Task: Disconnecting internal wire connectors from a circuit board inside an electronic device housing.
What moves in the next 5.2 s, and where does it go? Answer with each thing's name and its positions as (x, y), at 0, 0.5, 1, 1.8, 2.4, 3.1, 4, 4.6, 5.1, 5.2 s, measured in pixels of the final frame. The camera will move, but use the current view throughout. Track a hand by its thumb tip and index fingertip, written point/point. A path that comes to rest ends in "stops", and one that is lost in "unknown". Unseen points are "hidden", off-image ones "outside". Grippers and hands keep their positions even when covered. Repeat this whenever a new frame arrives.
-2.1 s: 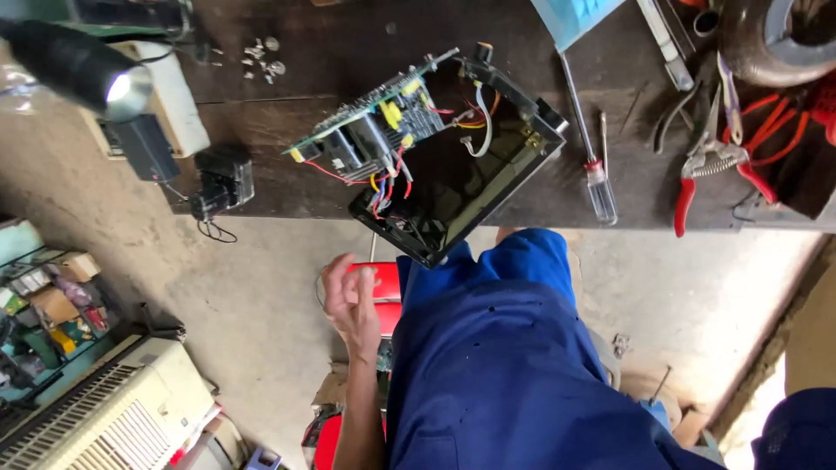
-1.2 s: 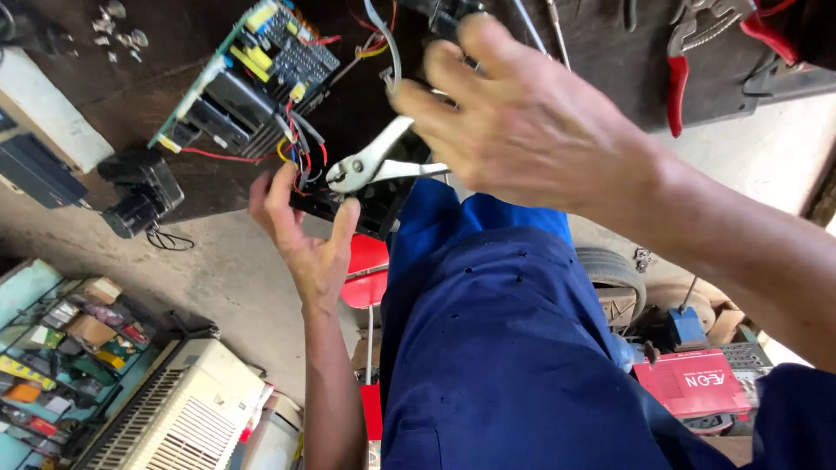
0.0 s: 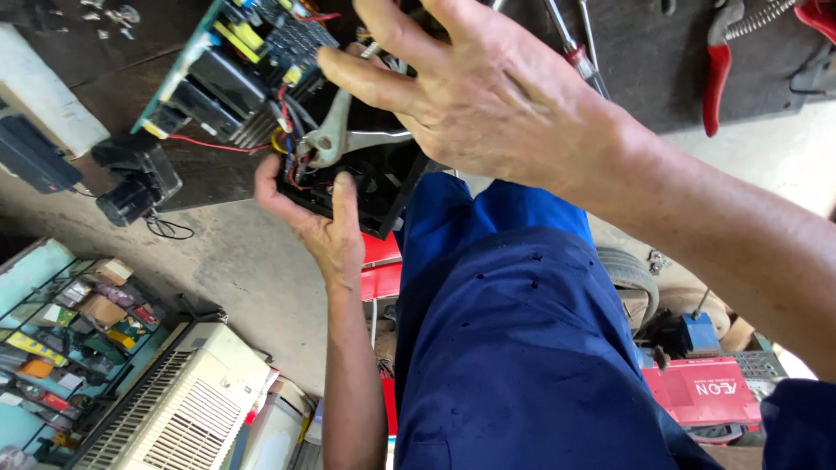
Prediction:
silver slip-joint pliers: (346, 127) (320, 118) (375, 133) outside (583, 2) stops
black metal device housing: (381, 150) (371, 134) (380, 96) (399, 80) (393, 80) (374, 86) (366, 94) (364, 92) (373, 92) (375, 90)
green circuit board with heatsink: (235, 68) (235, 68) (235, 68) (235, 68) (226, 58) (237, 64) (238, 66) (247, 63) (257, 64) (258, 62)
thin red wire with connector: (209, 144) (209, 144) (209, 144) (209, 144) (209, 144) (209, 144) (201, 148) (196, 152) (214, 183) (214, 183)
left hand: (341, 177)/(275, 161) (338, 181)/(279, 165) (301, 186)/(274, 181) (290, 179)/(287, 171) (279, 196)/(275, 164) (258, 164)/(272, 160) (241, 160)/(247, 157) (188, 161)/(191, 158) (283, 163)/(294, 166) (281, 162)/(296, 163)
right hand: (397, 86)/(327, 52) (381, 77)/(409, 74) (485, 99)/(432, 82) (675, 81)/(729, 21) (354, 196)/(367, 190) (290, 174)/(312, 187) (287, 177)/(302, 191) (298, 185)/(307, 189) stops

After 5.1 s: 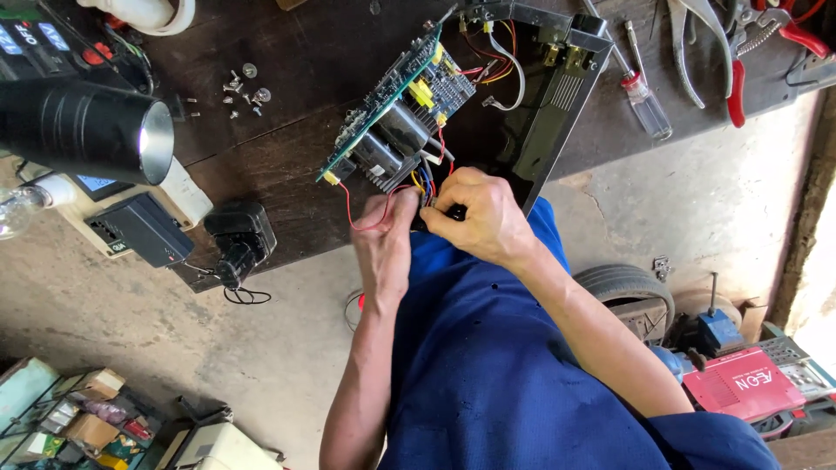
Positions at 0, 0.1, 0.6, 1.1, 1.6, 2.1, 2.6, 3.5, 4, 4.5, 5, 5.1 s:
black metal device housing: (516, 120) (518, 118) (523, 118) (521, 122) (518, 120) (514, 119) (509, 145) stops
green circuit board with heatsink: (397, 117) (398, 115) (399, 115) (400, 116) (400, 116) (400, 116) (400, 116) (410, 119) (414, 117) (414, 130) (408, 125) (409, 122)
thin red wire with connector: (355, 225) (355, 225) (355, 225) (355, 225) (355, 225) (355, 225) (355, 225) (363, 200) (367, 186) (375, 199) (369, 187) (369, 188)
left hand: (414, 196)/(418, 199) (416, 194)/(421, 196) (419, 199)/(421, 192) (420, 201)/(425, 189) (424, 203)/(425, 188) (421, 204)/(423, 188) (308, 207)/(292, 189) (346, 202)/(362, 189) (350, 192)/(353, 198) (358, 179)/(363, 182) (362, 207)/(359, 181) (361, 207)/(358, 179)
right hand: (422, 211)/(437, 216) (422, 212)/(434, 217) (433, 203)/(437, 212) (457, 195)/(447, 202) (427, 205)/(436, 190) (434, 202)/(437, 199) (393, 224)/(393, 220) (361, 204)/(366, 205) (359, 203)/(365, 201) (356, 216)/(365, 210) (353, 201)/(363, 197) (354, 202)/(363, 198)

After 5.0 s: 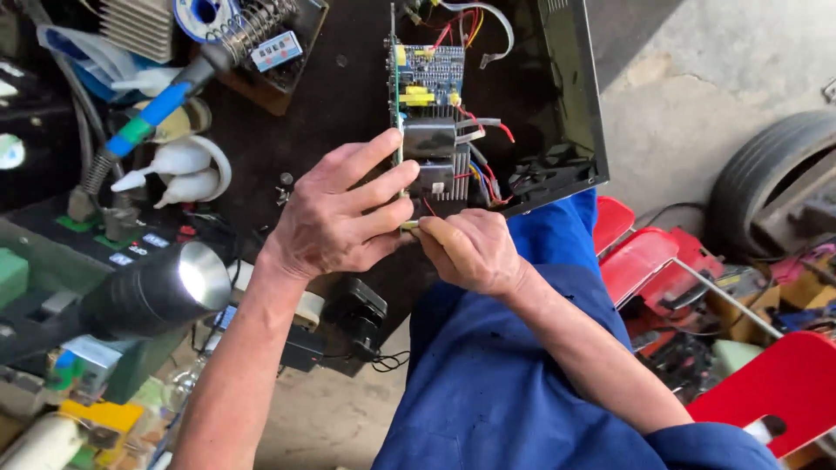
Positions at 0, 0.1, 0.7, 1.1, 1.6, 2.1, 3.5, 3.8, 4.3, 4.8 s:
right hand: (418, 230)/(425, 221) (419, 230)/(424, 222) (425, 231)/(429, 226) (429, 232)/(428, 227) (433, 231)/(428, 223) (436, 222)/(432, 223) (444, 225)/(433, 218) stops

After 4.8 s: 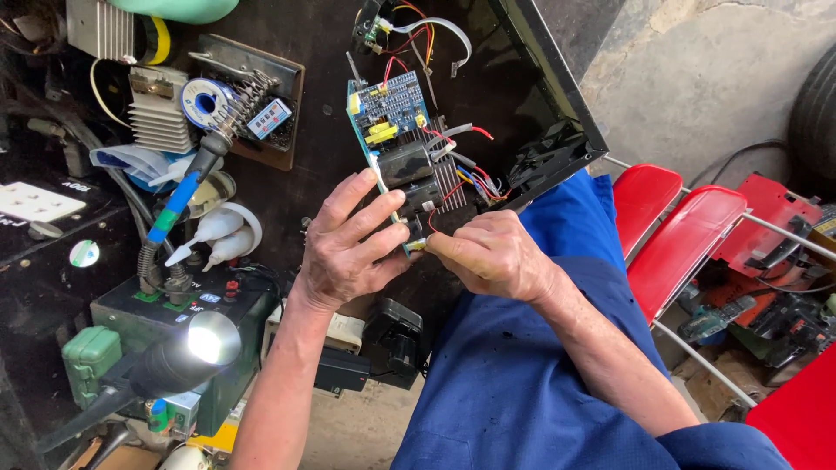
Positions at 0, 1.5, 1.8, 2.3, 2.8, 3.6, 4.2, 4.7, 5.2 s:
thin red wire with connector: (432, 227) (437, 226) (439, 225) (440, 224) (439, 229) (433, 232) (475, 232) (465, 245) (460, 249)
left hand: (426, 241)/(409, 229) (427, 240)/(412, 230) (429, 242)/(411, 230) (431, 242)/(408, 230) (432, 244)/(411, 231) (432, 243)/(412, 229) (432, 256)/(413, 228) (467, 294)/(462, 280) (457, 291)/(459, 296)
right hand: (438, 244)/(424, 238) (435, 250)/(427, 241) (437, 250)/(429, 240) (438, 249)/(428, 241) (439, 252)/(425, 240) (424, 263)/(427, 251) (492, 260)/(485, 249) (481, 286)/(475, 276) (482, 297)/(464, 296)

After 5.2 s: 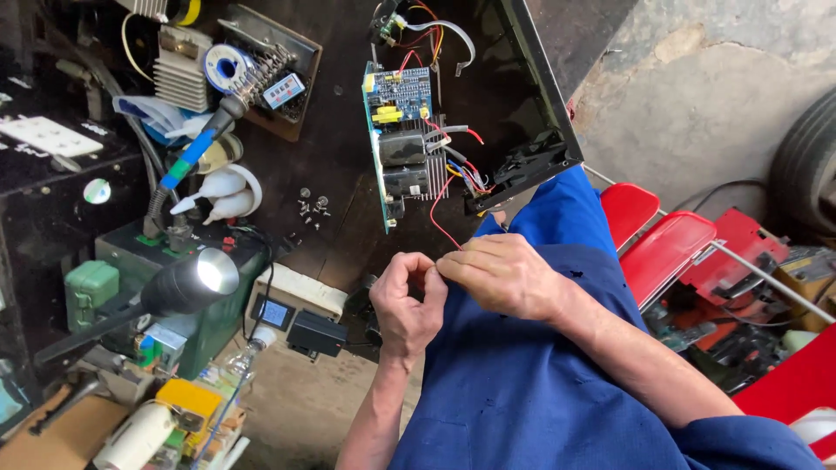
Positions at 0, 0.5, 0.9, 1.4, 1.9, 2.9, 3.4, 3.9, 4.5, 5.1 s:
thin red wire with connector: (440, 230) (467, 187) (427, 213) (426, 218) (435, 214) (444, 205) (454, 209) (467, 201) (503, 172) (527, 183)
left hand: (434, 267)/(435, 271) (434, 318)/(439, 344) (482, 235)/(438, 216) (418, 233)/(421, 227) (453, 231)/(451, 226) (450, 217)/(440, 206) (458, 213)/(456, 200) (460, 208)/(445, 199) (462, 199)/(459, 181) (498, 205)/(466, 185)
right hand: (454, 273)/(439, 272) (481, 207)/(482, 206) (489, 186)/(506, 190) (470, 177)/(478, 176) (480, 174)/(479, 172) (492, 172)/(499, 176) (470, 173)/(466, 158) (508, 205)/(499, 210) (516, 140)/(511, 151) (573, 214)/(552, 216)

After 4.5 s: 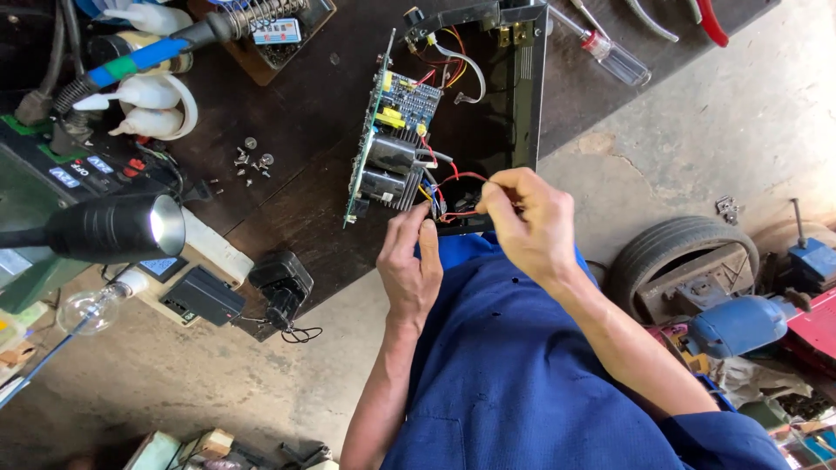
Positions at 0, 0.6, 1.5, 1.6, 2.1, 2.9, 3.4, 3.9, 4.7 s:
black metal device housing: (489, 117) (487, 119) (493, 113) (489, 115) (505, 121) (538, 121) (531, 122) (542, 132) (539, 129)
thin red wire with connector: (470, 211) (483, 227) hidden hidden hidden hidden hidden hidden hidden
left hand: (424, 219)/(426, 202) (451, 236)/(428, 206) (449, 228)/(443, 222) (442, 229)/(438, 224) (429, 227)/(431, 225) (401, 208)/(405, 203) (379, 203)/(387, 196) (383, 199)/(391, 191) (377, 202)/(386, 175)
right hand: (491, 190)/(484, 197) (511, 268)/(493, 262) (545, 219)/(532, 209) (539, 204)/(531, 181) (535, 222)/(531, 187) (499, 290)/(528, 267) (449, 292)/(448, 223) (449, 299)/(444, 238) (466, 273)/(465, 235)

